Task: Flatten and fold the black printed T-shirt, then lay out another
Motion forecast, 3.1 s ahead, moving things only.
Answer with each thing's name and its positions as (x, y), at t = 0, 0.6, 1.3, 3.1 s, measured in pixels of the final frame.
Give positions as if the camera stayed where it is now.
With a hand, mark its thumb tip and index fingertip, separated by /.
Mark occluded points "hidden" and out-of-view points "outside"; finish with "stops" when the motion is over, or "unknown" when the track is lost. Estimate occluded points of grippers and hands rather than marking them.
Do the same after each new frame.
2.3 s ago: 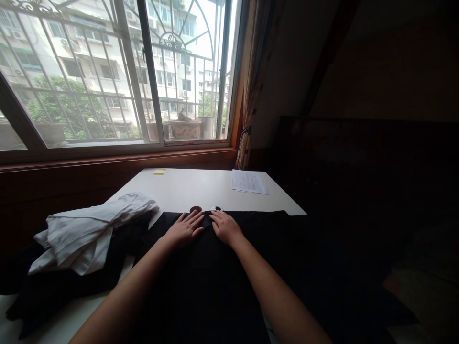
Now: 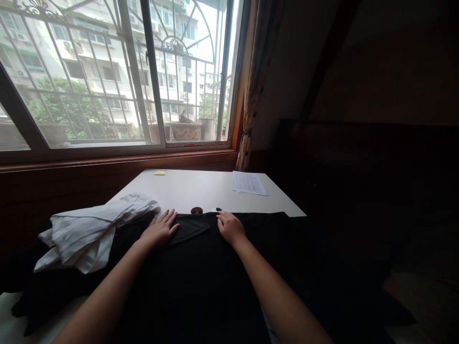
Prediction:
right hand: (219, 220)/(215, 216) (264, 215)/(266, 212) (281, 215)/(278, 214) (296, 235)/(290, 225)

